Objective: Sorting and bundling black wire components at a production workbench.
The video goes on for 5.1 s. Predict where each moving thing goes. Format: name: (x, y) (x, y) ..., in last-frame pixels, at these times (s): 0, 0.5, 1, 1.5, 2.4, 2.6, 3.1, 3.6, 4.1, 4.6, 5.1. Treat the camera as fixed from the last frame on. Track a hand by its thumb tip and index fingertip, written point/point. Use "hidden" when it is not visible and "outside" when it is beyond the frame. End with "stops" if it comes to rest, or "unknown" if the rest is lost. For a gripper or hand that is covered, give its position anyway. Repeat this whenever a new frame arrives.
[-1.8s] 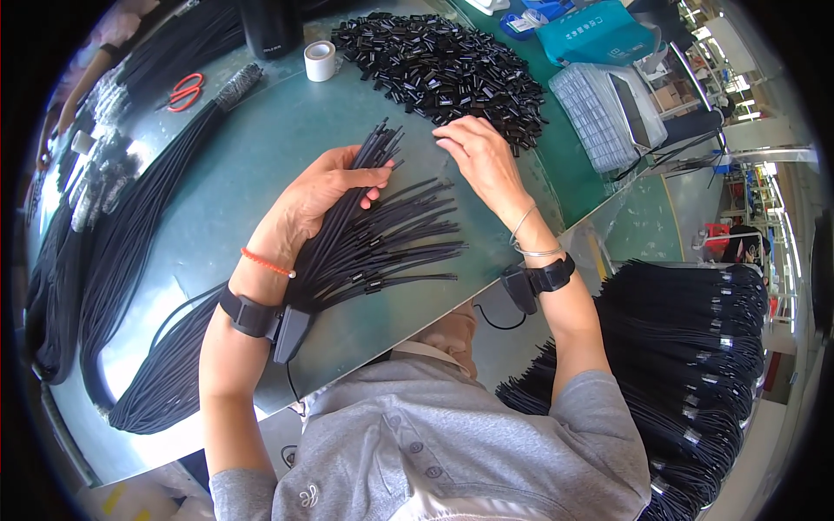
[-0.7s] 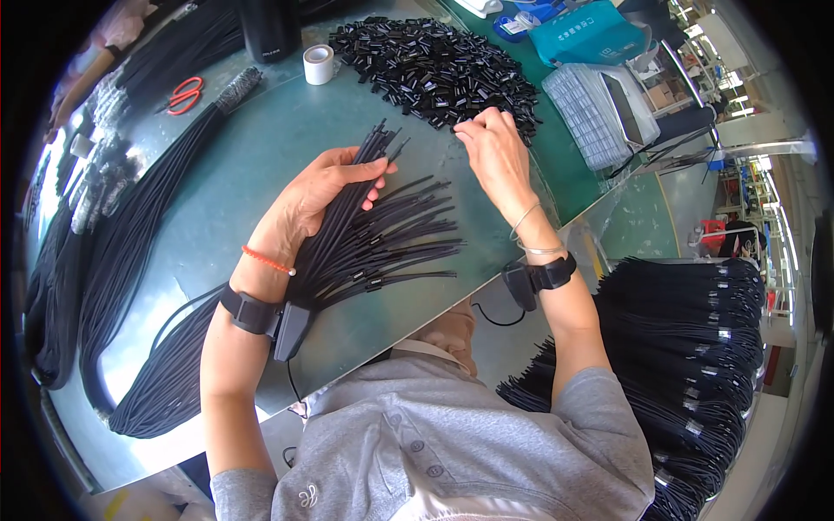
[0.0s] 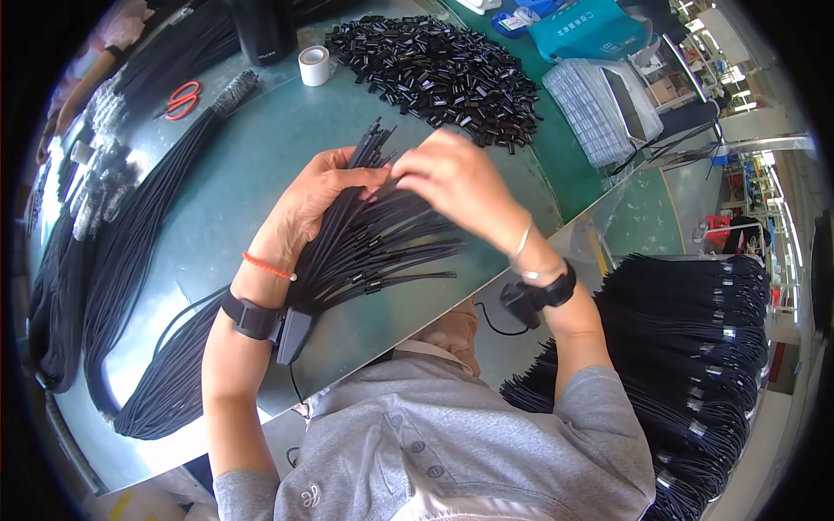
bundle of black cords: (336, 219) (334, 218) (336, 218) (326, 224) (307, 228) stops
small black sleeve: hidden (437, 139) (396, 149) hidden hidden hidden hidden hidden hidden hidden hidden
small black sleeve: hidden hidden hidden hidden hidden hidden (432, 123) (397, 153) hidden hidden hidden
left hand: (385, 172)/(386, 169) (386, 164)/(383, 168) (389, 166)/(385, 165) (374, 165)/(372, 154) (361, 174)/(359, 183) (363, 185)/(360, 182) (363, 183)/(362, 178) (362, 183)/(362, 175) (358, 175)/(360, 171) (365, 179)/(360, 180) (363, 177)/(361, 178)
right hand: (405, 178)/(404, 173) (444, 137)/(446, 128) (405, 152)/(403, 147) (374, 215)/(373, 209) (458, 130)/(455, 121) (448, 134)/(447, 124) (440, 133)/(437, 124) (403, 159)/(397, 154) (357, 237)/(355, 235) (414, 153)/(414, 145) (364, 215)/(363, 211)

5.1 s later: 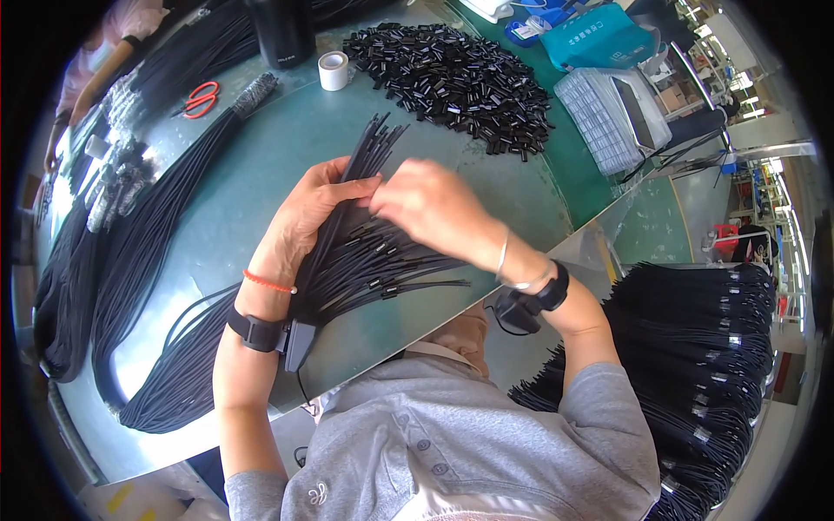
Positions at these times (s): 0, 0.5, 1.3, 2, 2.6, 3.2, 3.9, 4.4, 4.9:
small black sleeve: hidden hidden hidden hidden hidden hidden hidden (443, 138) (410, 150)
right hand: (380, 218)/(379, 214) (453, 145)/(454, 138) (384, 197)/(381, 189) (424, 144)/(416, 137) (393, 196)/(392, 190) (457, 142)/(453, 129) (370, 232)/(365, 223) (449, 141)/(446, 133) (422, 150)/(411, 146)

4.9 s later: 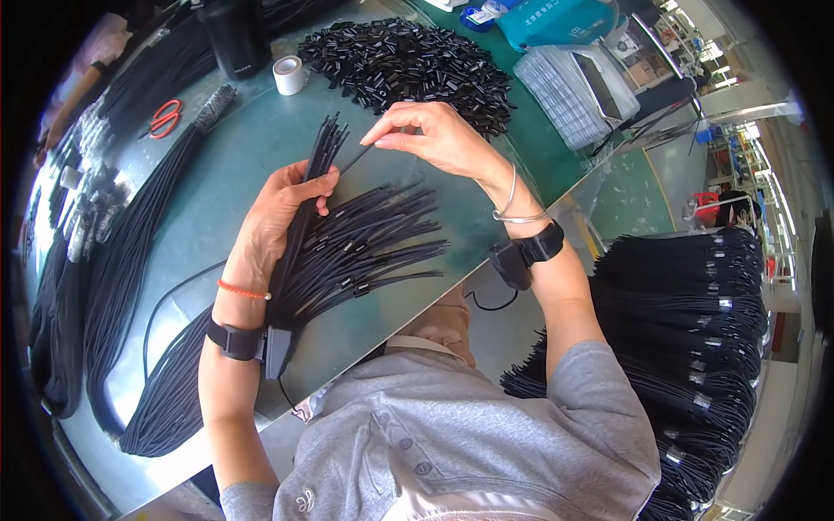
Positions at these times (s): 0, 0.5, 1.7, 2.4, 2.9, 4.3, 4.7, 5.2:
small black sleeve: (369, 145) (358, 162) hidden hidden hidden hidden hidden hidden
small black sleeve: hidden hidden hidden hidden hidden (365, 138) (352, 180) hidden
right hand: (380, 143)/(370, 140) (369, 158)/(360, 148) (365, 160)/(355, 155) (417, 141)/(403, 132) (372, 145)/(365, 140) (376, 135)/(374, 132) (359, 177)/(358, 171) (422, 123)/(424, 117)

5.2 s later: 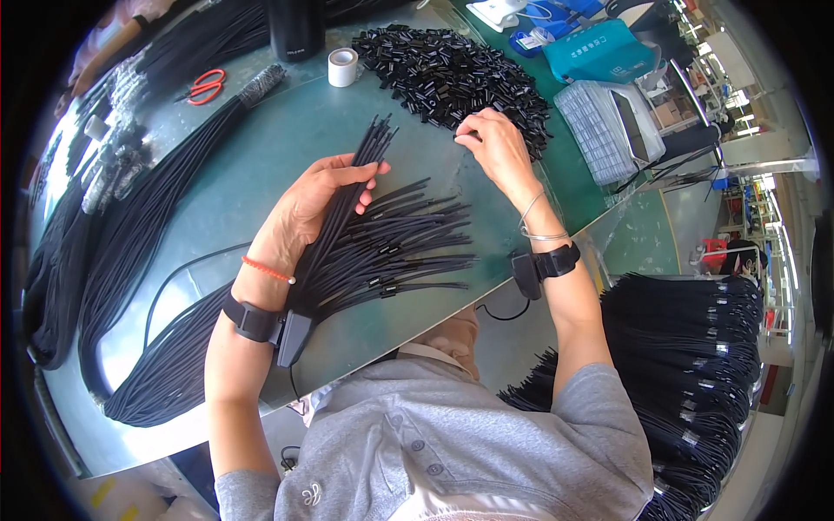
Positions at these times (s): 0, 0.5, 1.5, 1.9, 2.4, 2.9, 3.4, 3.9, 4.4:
small black sleeve: (457, 135) (393, 164) hidden hidden hidden hidden hidden hidden hidden
small black sleeve: hidden hidden (433, 141) (388, 165) hidden hidden hidden hidden hidden
small black sleeve: hidden hidden hidden hidden hidden (438, 122) (409, 138) (412, 140) hidden
left hand: (375, 166)/(380, 171) (380, 175)/(381, 171) (380, 168)/(382, 166) (377, 170)/(378, 167) (373, 156)/(377, 157) (375, 155)/(374, 156) (381, 159)/(379, 162) (378, 162)/(376, 164) (366, 150)/(373, 154)
right hand: (463, 137)/(467, 132) (407, 155)/(401, 155) (443, 140)/(443, 132) (403, 163)/(395, 155) (452, 132)/(447, 119) (444, 129)/(437, 113) (417, 144)/(407, 137) (421, 140)/(408, 126) (414, 153)/(408, 141)

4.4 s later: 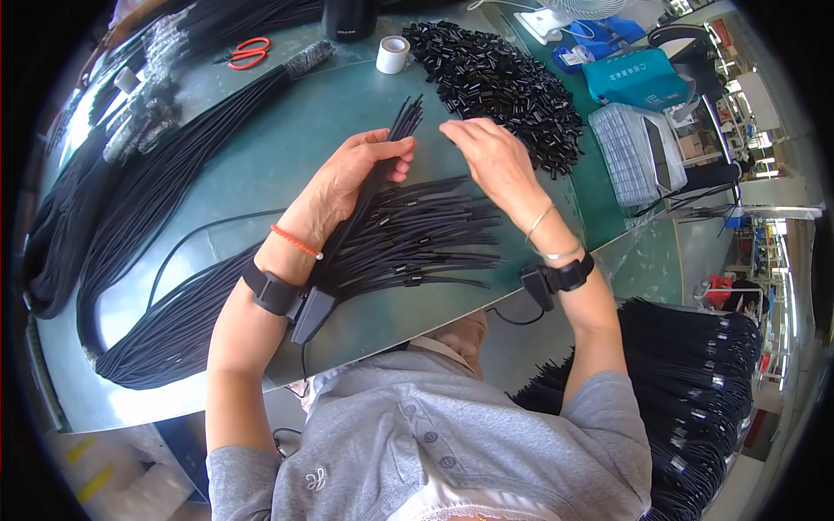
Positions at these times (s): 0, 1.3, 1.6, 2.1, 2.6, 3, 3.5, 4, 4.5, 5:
small black sleeve: hidden hidden hidden hidden (482, 122) (447, 140) (421, 165) hidden hidden hidden
small black sleeve: hidden hidden hidden hidden hidden hidden hidden (459, 145) (418, 168) hidden
left hand: (408, 139)/(413, 144) (413, 145)/(412, 148) (415, 147)/(414, 150) (414, 153)/(410, 155) (410, 146)/(409, 150) (417, 157)/(416, 153) (415, 153)/(415, 152) (415, 152)/(417, 154) (417, 158)/(417, 156) (412, 151)/(413, 152)
right hand: (453, 149)/(448, 137) (408, 187)/(414, 182) (463, 143)/(466, 138) (445, 144)/(442, 139) (481, 130)/(486, 122) (450, 146)/(450, 136) (435, 165)/(429, 153) (464, 146)/(466, 139) (429, 172)/(428, 160) (469, 135)/(467, 120)

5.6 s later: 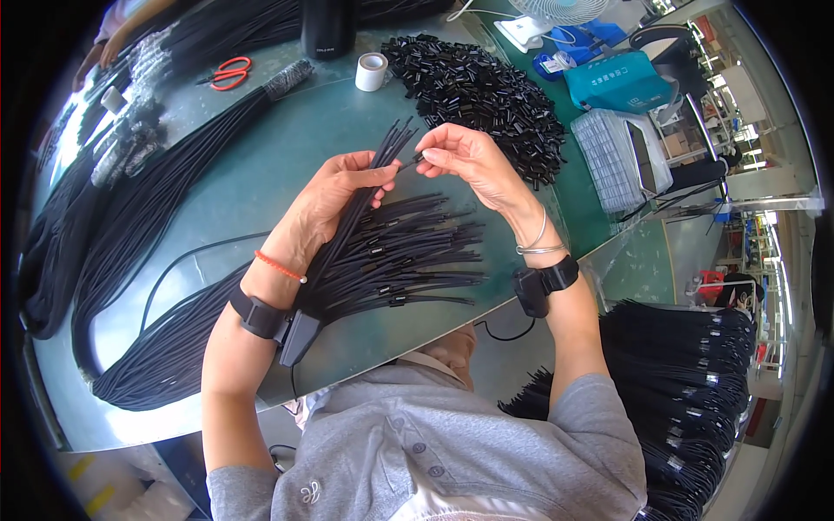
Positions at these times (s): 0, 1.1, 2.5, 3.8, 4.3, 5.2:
right hand: (428, 153)/(421, 150) (445, 134)/(439, 126) (400, 192)/(397, 183) (401, 188)/(402, 178) (435, 135)/(443, 130) (393, 202)/(387, 195)

